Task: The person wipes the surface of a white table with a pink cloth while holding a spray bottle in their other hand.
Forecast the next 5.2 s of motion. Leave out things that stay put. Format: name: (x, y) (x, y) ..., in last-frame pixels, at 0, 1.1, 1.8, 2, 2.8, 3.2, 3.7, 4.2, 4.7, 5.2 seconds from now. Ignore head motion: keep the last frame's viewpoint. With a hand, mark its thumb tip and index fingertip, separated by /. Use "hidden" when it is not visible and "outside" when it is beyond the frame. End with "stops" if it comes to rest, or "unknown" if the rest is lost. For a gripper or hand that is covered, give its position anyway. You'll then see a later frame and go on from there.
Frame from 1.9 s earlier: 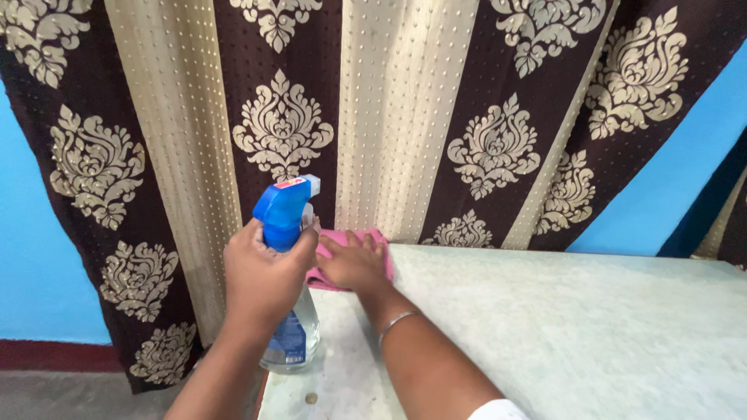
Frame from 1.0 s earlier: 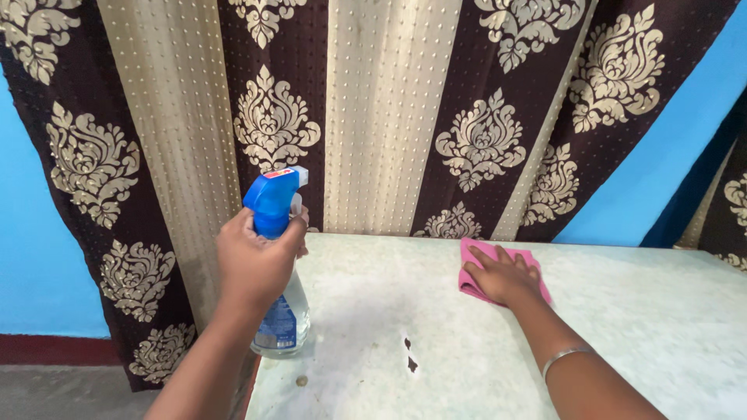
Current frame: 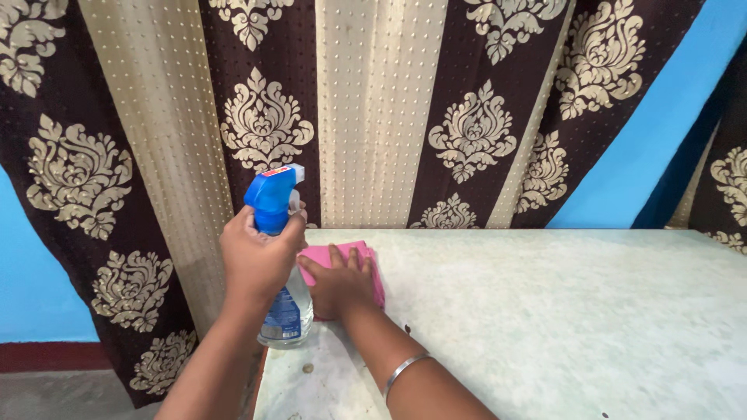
pink cloth: (341, 278) (524, 283) (342, 280) (335, 278) (500, 265) (479, 260) (344, 255) (345, 244) (370, 249) (506, 256)
clear spray bottle with blue trigger head: (279, 258) (282, 255) (279, 260) (277, 259) (275, 257) (282, 252) (293, 253) (295, 253) (288, 255) (285, 255)
left hand: (299, 214)/(295, 204) (305, 209)/(295, 205) (296, 214)/(291, 210) (295, 215)/(289, 211) (296, 212)/(287, 205) (303, 207)/(296, 202) (311, 209)/(304, 203) (316, 211)/(308, 202) (310, 213)/(303, 207) (306, 210)/(299, 204)
right hand: (304, 288)/(299, 254) (478, 277)/(488, 253) (299, 293)/(301, 261) (289, 297)/(292, 264) (462, 261)/(469, 239) (442, 254)/(449, 234) (290, 287)/(296, 249) (290, 261)/(298, 222) (336, 250)/(340, 228) (471, 267)/(470, 248)

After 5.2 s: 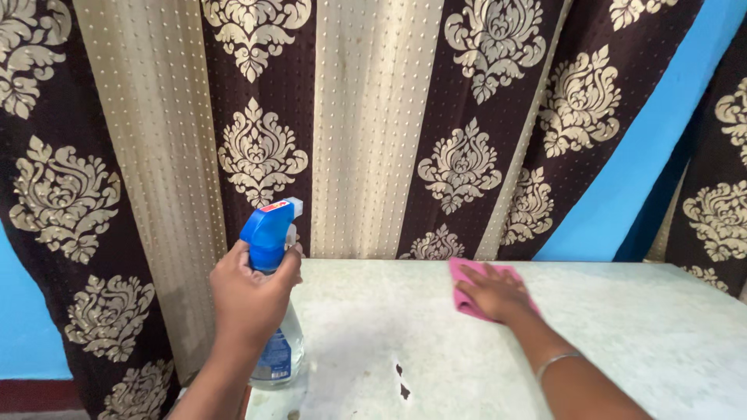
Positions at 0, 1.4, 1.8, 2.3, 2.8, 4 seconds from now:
pink cloth: (491, 291) (341, 318) (459, 316) (496, 317) (335, 314) (573, 328)
clear spray bottle with blue trigger head: (272, 295) (273, 296) (271, 295) (277, 297) (270, 299) (385, 321)
left hand: (295, 249)/(288, 242) (293, 251)/(287, 246) (293, 250)/(284, 244) (302, 250)/(293, 247) (305, 251)/(292, 247) (442, 269)/(419, 279)
right hand: (457, 302)/(456, 282) (295, 324)/(306, 290) (414, 317)/(428, 286) (448, 312)/(464, 285) (285, 324)/(293, 289) (528, 329)/(533, 303)

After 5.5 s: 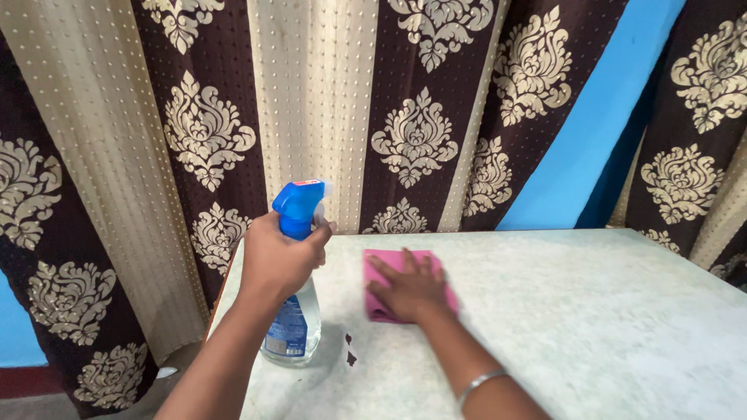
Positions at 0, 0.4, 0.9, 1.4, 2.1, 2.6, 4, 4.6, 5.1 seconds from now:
pink cloth: (409, 286) (381, 281) (521, 273) (466, 275) (366, 268) (494, 258) (308, 265) (490, 258) (436, 265)
clear spray bottle with blue trigger head: (293, 275) (293, 273) (294, 271) (289, 271) (289, 271) (284, 271) (237, 258) (229, 258) (231, 256)
left hand: (329, 226)/(317, 234) (325, 225)/(319, 228) (328, 220)/(319, 227) (325, 221)/(317, 228) (322, 220)/(313, 227) (316, 217)/(309, 224) (260, 209)/(254, 212) (254, 207)/(249, 212) (254, 207)/(251, 211)
right hand: (365, 285)/(371, 257) (345, 284)/(350, 257) (482, 279)/(481, 259) (425, 268)/(433, 249) (326, 273)/(337, 246) (455, 257)/(461, 240) (267, 271)/(274, 245) (454, 257)/(463, 234) (398, 264)/(404, 241)

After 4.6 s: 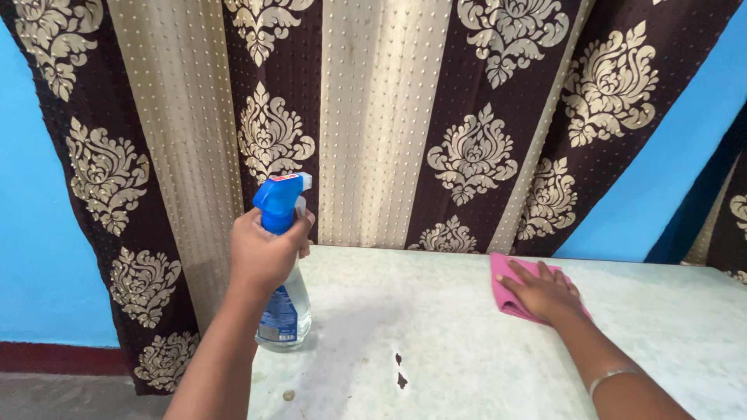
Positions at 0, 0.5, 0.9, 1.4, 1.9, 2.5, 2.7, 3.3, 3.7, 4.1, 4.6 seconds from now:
pink cloth: (537, 289) (480, 291) (359, 306) (431, 301) (522, 314) (348, 336) (315, 343) (543, 343) (609, 369) (391, 345) (403, 351)
clear spray bottle with blue trigger head: (281, 264) (283, 262) (280, 263) (280, 260) (274, 260) (213, 283) (182, 298) (137, 355) (113, 392) outside outside
left hand: (309, 216)/(304, 220) (309, 216)/(306, 220) (308, 215)/(303, 218) (308, 213)/(302, 215) (303, 213)/(298, 217) (247, 229)/(236, 235) (220, 240)/(209, 252) (180, 294)/(165, 301) (161, 325)/(146, 334) (186, 344)/(169, 349) (219, 343)/(197, 356)
right hand: (498, 284)/(508, 261) (440, 286)/(447, 262) (317, 303)/(324, 277) (388, 297)/(397, 272) (480, 309)/(490, 281) (294, 334)/(313, 299) (260, 349)/(281, 306) (493, 340)/(509, 306) (557, 351)/(574, 323) (340, 338)/(359, 304) (354, 344)/(369, 311)

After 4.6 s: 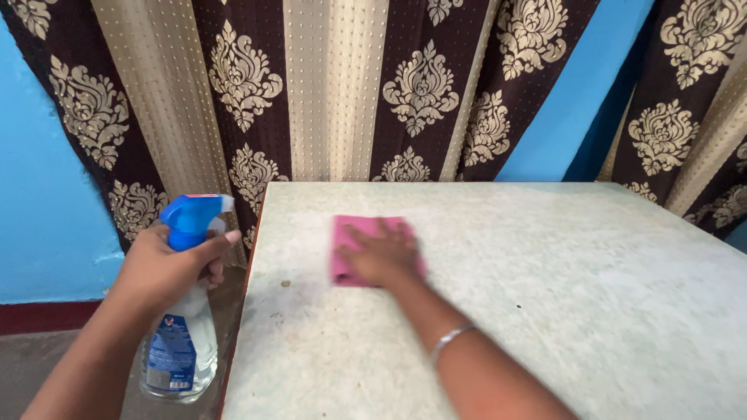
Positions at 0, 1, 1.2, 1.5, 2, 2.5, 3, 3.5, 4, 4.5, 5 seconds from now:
pink cloth: (377, 251) (507, 247) (497, 249) (460, 255) (456, 251) (455, 250) (450, 246) (446, 239) (398, 238) (308, 247) (448, 246)
clear spray bottle with blue trigger head: (183, 300) (237, 321) (236, 321) (226, 316) (221, 312) (205, 321) (203, 323) (199, 316) (199, 313) (203, 305) (207, 300)
left hand: (233, 240)/(216, 253) (313, 268)/(273, 290) (312, 272)/(271, 294) (298, 265)/(263, 285) (291, 262)/(252, 289) (267, 249)/(249, 266) (267, 251)/(248, 275) (263, 244)/(243, 264) (261, 239)/(243, 265) (258, 233)/(243, 249) (255, 226)/(242, 248)
right hand: (337, 247)/(347, 226) (471, 241)/(479, 220) (456, 245)/(463, 223) (421, 254)/(426, 228) (419, 249)/(422, 225) (418, 247)/(424, 224) (414, 244)/(419, 222) (410, 239)/(412, 214) (356, 235)/(366, 212) (257, 252)/(273, 223) (399, 244)/(415, 221)

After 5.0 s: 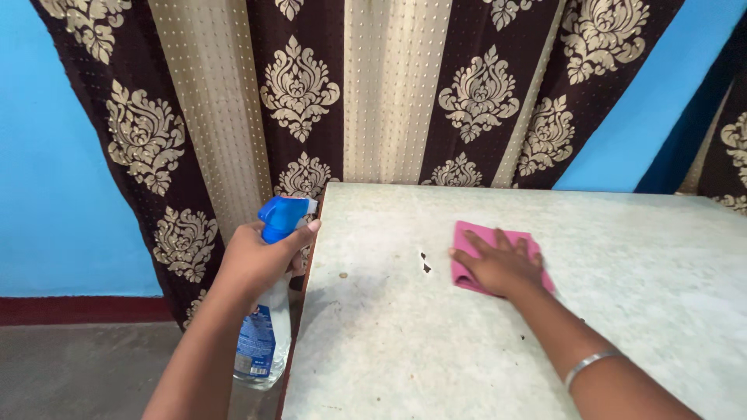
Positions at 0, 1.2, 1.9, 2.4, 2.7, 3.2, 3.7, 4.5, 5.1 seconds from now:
pink cloth: (500, 259) (506, 259) (506, 257) (506, 256) (503, 253) (384, 257) (475, 252) (394, 253) (468, 238)
clear spray bottle with blue trigger head: (270, 294) (277, 286) (277, 280) (278, 278) (282, 278) (280, 277) (285, 272) (271, 258) (247, 245)
left hand: (316, 227)/(302, 247) (329, 227)/(311, 248) (322, 218)/(307, 236) (322, 217)/(307, 234) (326, 216)/(311, 236) (330, 219)/(314, 241) (330, 213)/(313, 229) (296, 194)/(287, 227) (249, 175)/(261, 199)

